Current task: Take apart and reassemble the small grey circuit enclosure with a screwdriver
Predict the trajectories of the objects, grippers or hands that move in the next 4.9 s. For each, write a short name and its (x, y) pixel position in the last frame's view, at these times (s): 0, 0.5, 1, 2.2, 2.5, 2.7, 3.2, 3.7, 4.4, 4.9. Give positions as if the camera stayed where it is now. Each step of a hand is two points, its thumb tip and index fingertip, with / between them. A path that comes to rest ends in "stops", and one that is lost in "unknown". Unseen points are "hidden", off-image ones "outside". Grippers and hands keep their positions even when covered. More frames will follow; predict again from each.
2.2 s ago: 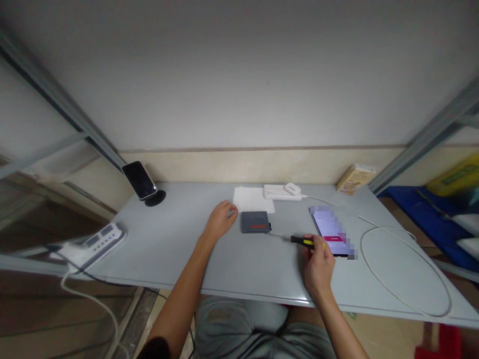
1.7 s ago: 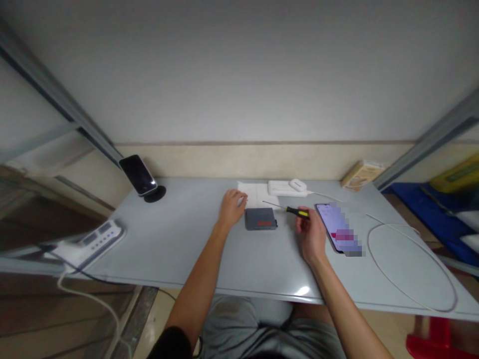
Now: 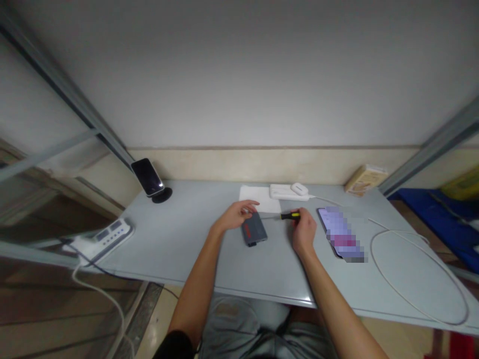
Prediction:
black and yellow screwdriver: (287, 216) (285, 218) (288, 214) (278, 227) (278, 228) (278, 230) (285, 235) (283, 237) (288, 238) (288, 237)
grey enclosure base with green circuit board: (254, 235) (244, 234) stops
left hand: (250, 216)/(259, 206) (250, 210)/(259, 209) (260, 217)/(262, 215) (245, 199)/(248, 202) (246, 202)/(249, 207) (244, 205)/(246, 211) (245, 239)/(250, 230) (247, 241)/(251, 240) (244, 198)/(242, 199) (237, 215)/(242, 211)
right hand: (301, 206)/(290, 212) (298, 208)/(288, 214) (303, 207)/(291, 211) (286, 214)/(280, 223) (287, 215)/(280, 224) (287, 215)/(280, 224) (297, 221)/(287, 231) (299, 225)/(285, 233) (305, 229)/(289, 235) (305, 228)/(290, 234)

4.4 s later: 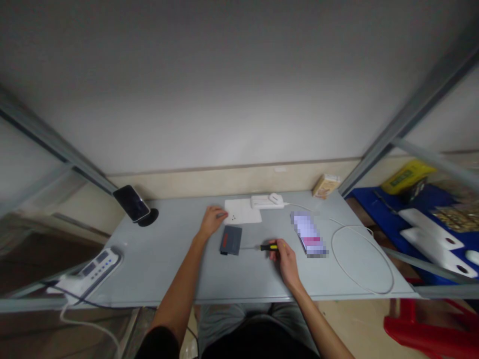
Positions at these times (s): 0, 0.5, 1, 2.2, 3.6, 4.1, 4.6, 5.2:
black and yellow screwdriver: (266, 247) (267, 246) (267, 246) (265, 257) (270, 262) (270, 262) (271, 260) (271, 251)
grey enclosure lid with red lettering: (231, 239) (232, 239) (233, 244) (248, 242) (265, 236) stops
grey enclosure base with green circuit board: (231, 246) (231, 245) (234, 232) (230, 244) (243, 246) (245, 248) stops
left hand: (228, 212)/(227, 214) (223, 231)/(227, 225) (227, 250)/(227, 234) (253, 263)/(260, 257) (232, 257)/(237, 245) (240, 256)/(243, 241) (251, 255)/(249, 238) (250, 255)/(250, 238)
right hand: (279, 239)/(268, 244) (279, 238)/(268, 242) (278, 237)/(268, 243) (265, 262)/(260, 251) (275, 265)/(269, 260) (276, 263)/(270, 259) (273, 261)/(269, 256) (274, 252)/(272, 249)

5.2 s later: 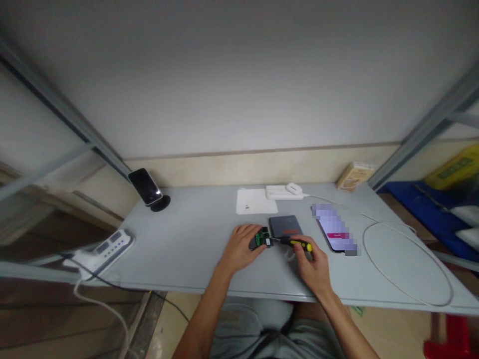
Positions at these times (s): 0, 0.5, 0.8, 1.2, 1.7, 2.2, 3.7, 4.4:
black and yellow screwdriver: (290, 241) (288, 224) (291, 227) (291, 229) (289, 230) (290, 231) (289, 232) (276, 212)
left hand: (265, 246)/(264, 228) (265, 246)/(264, 228) (266, 248)/(265, 232) (265, 243)/(267, 227) (259, 237)/(264, 230) (256, 237)/(263, 230) (265, 246)/(266, 229) (265, 246)/(267, 229)
right hand: (295, 242)/(291, 239) (290, 213)/(287, 221) (296, 216)/(292, 221) (292, 218)/(291, 222) (293, 219)/(291, 223) (294, 219)/(292, 224) (291, 222)/(289, 227) (269, 209)/(266, 203)

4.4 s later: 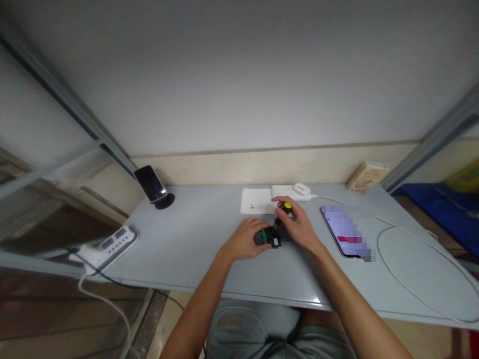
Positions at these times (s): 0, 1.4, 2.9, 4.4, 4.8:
right hand: (276, 208)/(273, 202) (291, 206)/(283, 200) (289, 210)/(288, 211) (289, 209)/(283, 204) (279, 206)/(277, 208)

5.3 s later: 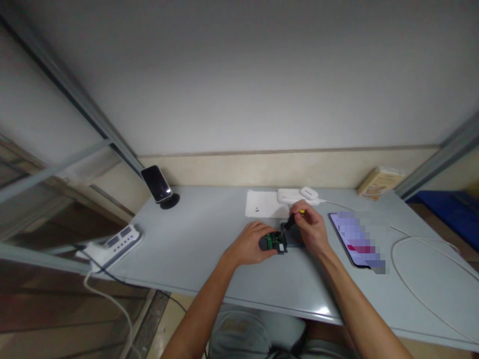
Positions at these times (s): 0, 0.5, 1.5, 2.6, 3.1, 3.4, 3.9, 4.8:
right hand: (295, 213)/(292, 213) (296, 212)/(292, 210) (302, 211)/(299, 213) (305, 208)/(296, 211) (304, 210)/(298, 212) (305, 211)/(298, 216) (297, 210)/(291, 215) (286, 213)/(284, 208)

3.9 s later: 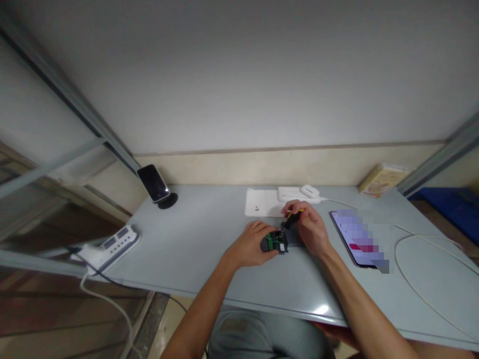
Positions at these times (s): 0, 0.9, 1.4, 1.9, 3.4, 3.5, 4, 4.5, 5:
right hand: (299, 210)/(293, 214) (288, 213)/(285, 208) (286, 216)/(287, 213) (288, 217)/(285, 210) (291, 212)/(288, 209) (294, 210)/(287, 205) (293, 213)/(290, 214) (291, 210)/(290, 207) (285, 216)/(287, 209)

